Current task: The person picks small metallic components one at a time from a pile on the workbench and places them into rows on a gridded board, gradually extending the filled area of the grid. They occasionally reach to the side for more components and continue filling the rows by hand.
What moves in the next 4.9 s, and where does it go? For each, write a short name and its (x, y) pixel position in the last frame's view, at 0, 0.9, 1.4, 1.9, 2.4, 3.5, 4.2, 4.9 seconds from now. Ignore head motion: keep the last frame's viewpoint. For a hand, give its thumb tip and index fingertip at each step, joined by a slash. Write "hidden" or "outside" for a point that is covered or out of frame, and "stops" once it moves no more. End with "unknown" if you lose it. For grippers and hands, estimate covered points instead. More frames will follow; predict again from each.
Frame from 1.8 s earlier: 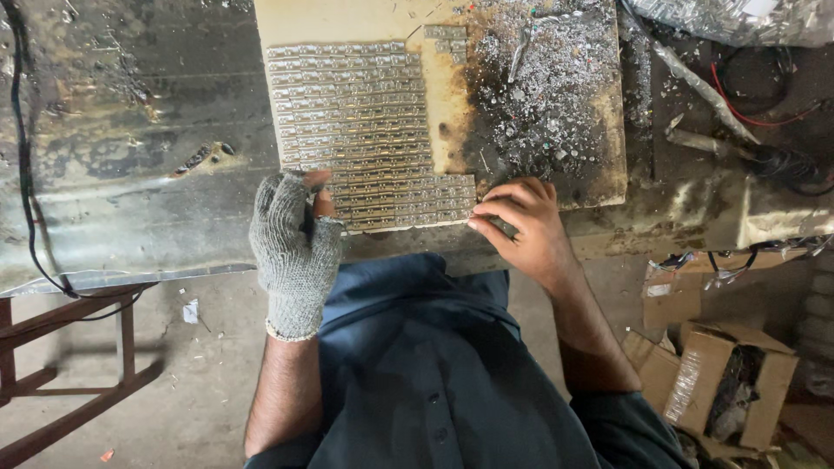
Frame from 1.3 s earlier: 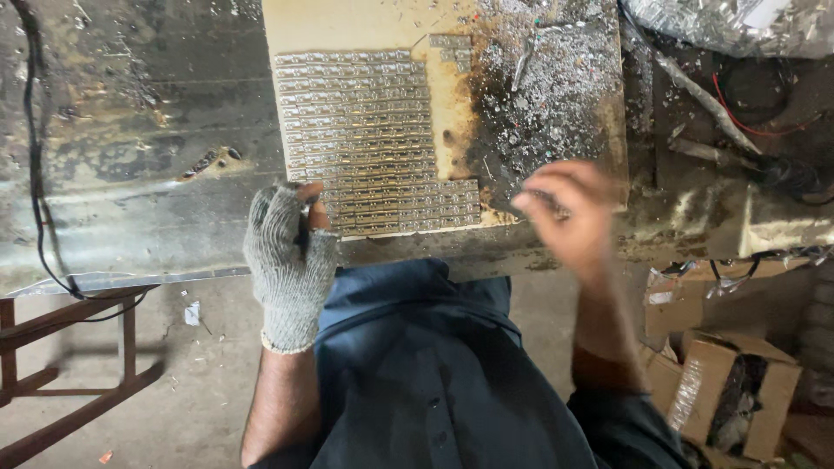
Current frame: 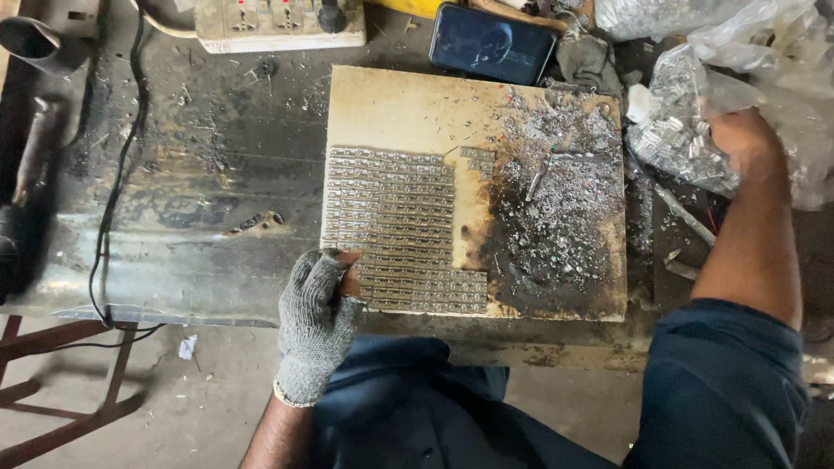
handful of small metal components: hidden (711, 143) (615, 185) (504, 234) (517, 239) stops
left hand: (353, 277)/(356, 254) (346, 278)/(347, 263) (363, 291)/(366, 274) (463, 232)/(463, 212) (469, 231)/(469, 203) (408, 227)/(418, 216) (409, 248)/(413, 243) (430, 226)/(433, 210)
right hand: (691, 104)/(711, 111) (692, 126)/(679, 122) (469, 206)/(476, 194) (493, 218)/(490, 203) (507, 236)/(501, 211) (465, 260)/(468, 255) (471, 224)/(481, 211) (502, 222)/(505, 217)

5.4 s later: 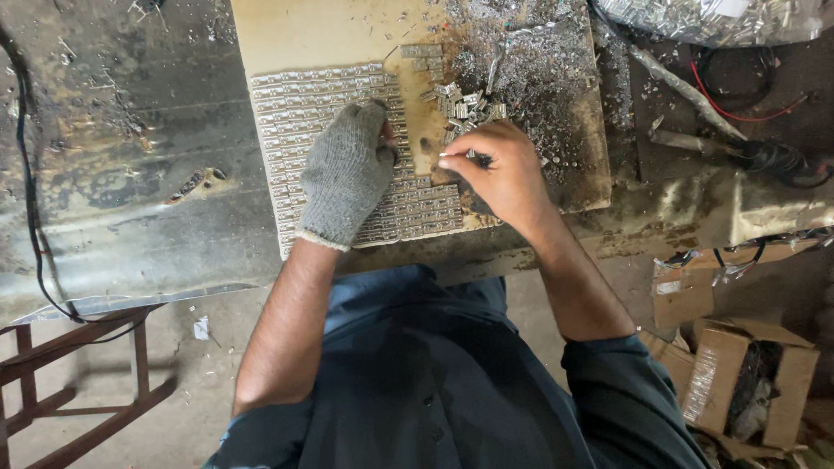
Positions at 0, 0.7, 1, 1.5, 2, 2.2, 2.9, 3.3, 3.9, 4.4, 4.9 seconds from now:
small metal component: hidden hidden (459, 107) (451, 176) (449, 178) stops
small metal component: hidden hidden hidden hidden hidden hidden (491, 117) (466, 137) (461, 163) (446, 171) (446, 171)
left hand: (386, 144)/(384, 130) (387, 152)/(386, 144) (416, 172)/(419, 155) (429, 188)/(431, 163) (438, 156)/(435, 139) (446, 132)/(443, 118) (423, 138)/(423, 122) (397, 162)/(401, 137) (436, 176)/(439, 155) (397, 168)/(401, 138) (445, 130)/(443, 110)
right hand: (443, 161)/(452, 153) (433, 109)/(433, 97) (463, 119)/(466, 99) (460, 176)/(460, 171) (470, 147)/(467, 136) (471, 142)/(464, 127) (494, 130)/(492, 118) (463, 150)/(466, 138) (464, 166)/(468, 161) (464, 152)/(462, 143) (464, 135)/(469, 128)

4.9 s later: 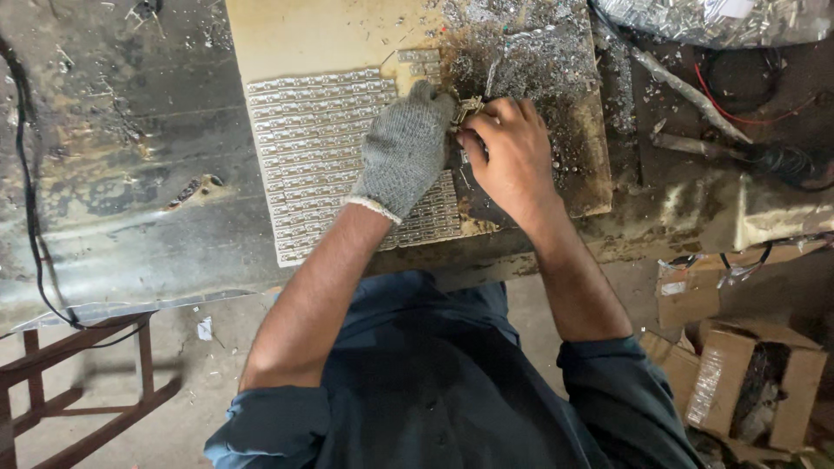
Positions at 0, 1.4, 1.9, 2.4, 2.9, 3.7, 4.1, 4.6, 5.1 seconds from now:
small metal component: hidden hidden (497, 124) (462, 115) (419, 139) hidden hidden hidden hidden
left hand: (445, 133)/(442, 113) (409, 164)/(408, 133) (449, 144)/(450, 119) (444, 136)/(436, 118) (355, 143)/(350, 133) (392, 157)/(397, 129) (392, 171)/(397, 138) (356, 177)/(358, 146) (348, 181)/(348, 146)
right hand: (464, 138)/(468, 131) (467, 136)/(470, 133) (499, 128)/(508, 117) (473, 114)/(477, 107) (420, 144)/(423, 138) (482, 104)/(486, 90) (448, 110)/(439, 95) (424, 118)/(419, 110) (424, 124)/(430, 117)

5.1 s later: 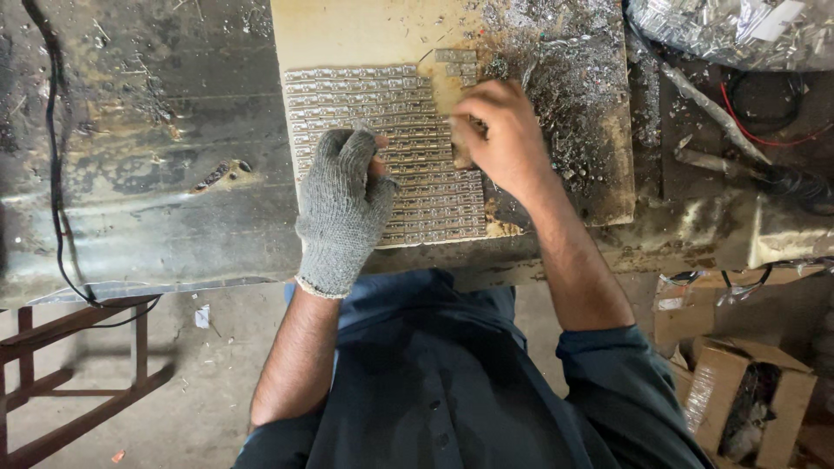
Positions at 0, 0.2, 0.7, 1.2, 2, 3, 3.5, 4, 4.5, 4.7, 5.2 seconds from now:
small metal component: hidden hidden hidden (518, 102) (478, 89) hidden hidden hidden hidden hidden hidden
small metal component: hidden hidden hidden hidden hidden hidden hidden (493, 120) (480, 158) (466, 159) (456, 163)
left hand: (377, 176)/(382, 141) (380, 167)/(382, 136) (461, 125)/(464, 95) (397, 80)/(394, 64) (401, 105)/(401, 79) (300, 187)/(294, 175) (383, 155)/(382, 137) (469, 136)/(470, 121) (432, 157)/(431, 138) (425, 152)/(426, 130) (392, 156)/(397, 146)
right hand: (449, 126)/(455, 118) (475, 128)/(481, 118) (479, 118)/(488, 94) (522, 98)/(533, 98) (481, 90)/(481, 79) (460, 94)/(452, 91) (516, 96)/(514, 82) (497, 130)/(505, 121) (482, 158)/(484, 148) (471, 163)/(476, 156) (493, 147)/(488, 138)

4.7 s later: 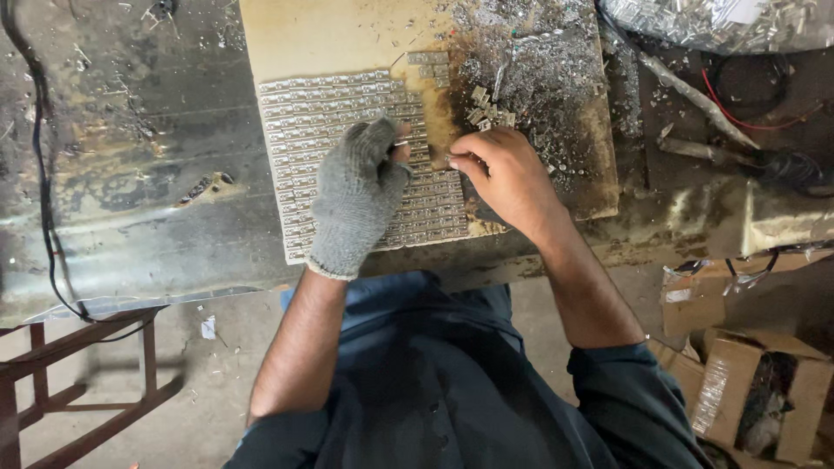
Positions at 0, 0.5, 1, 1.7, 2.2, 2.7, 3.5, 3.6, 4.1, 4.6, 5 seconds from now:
small metal component: hidden hidden hidden hidden hidden hidden (515, 120) (513, 124) (498, 119) (460, 143) (452, 153)
left hand: (403, 154)/(402, 132) (370, 160)/(374, 150) (445, 160)/(450, 144) (389, 163)/(384, 153) (387, 171)/(382, 162) (388, 175)/(383, 167) (464, 118)/(469, 99) (465, 121)/(467, 102) (471, 122)/(463, 104) (391, 107)/(391, 93) (403, 135)/(409, 136)
right hand: (454, 163)/(458, 155) (476, 146)/(470, 137) (473, 174)/(471, 162) (453, 142)/(444, 127) (453, 142)/(456, 138) (444, 153)/(445, 149) (514, 125)/(529, 115) (512, 130)/(527, 121) (505, 122)/(514, 113) (467, 144)/(468, 140) (484, 136)/(490, 117)

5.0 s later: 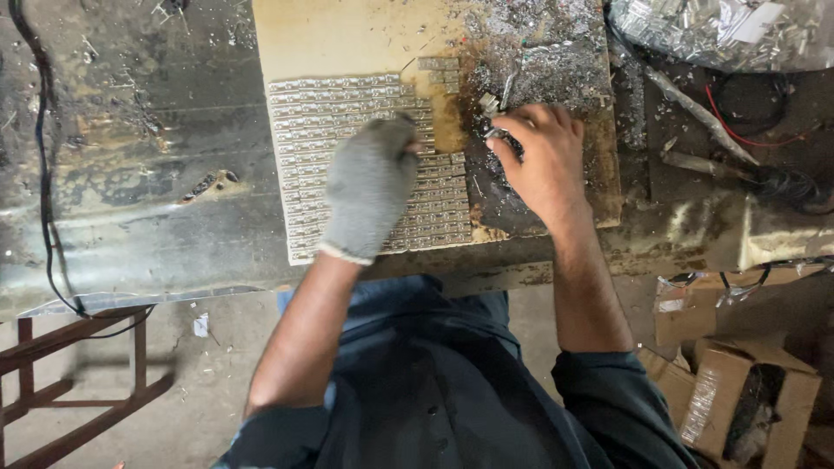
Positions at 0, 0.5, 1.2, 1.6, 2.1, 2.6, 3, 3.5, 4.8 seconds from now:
small metal component: hidden hidden hidden hidden (494, 112) (456, 213) (492, 182) (518, 128) (455, 106)
small metal component: hidden hidden hidden hidden (493, 122) (446, 216) (366, 192) hidden hidden
left hand: (410, 139)/(415, 140) (417, 147)/(421, 128) (329, 220)/(329, 185) (313, 193)/(295, 165) (367, 170)/(360, 132) (437, 233)/(451, 209) (361, 200)/(371, 191) (402, 118)/(405, 108) (334, 236)/(333, 219)
right hand: (489, 142)/(496, 124) (504, 125)/(507, 118) (460, 131)/(463, 129) (487, 106)/(485, 99) (494, 120)/(499, 104) (464, 224)/(460, 200) (491, 186)/(480, 176) (526, 140)/(524, 117) (460, 105)/(463, 97)

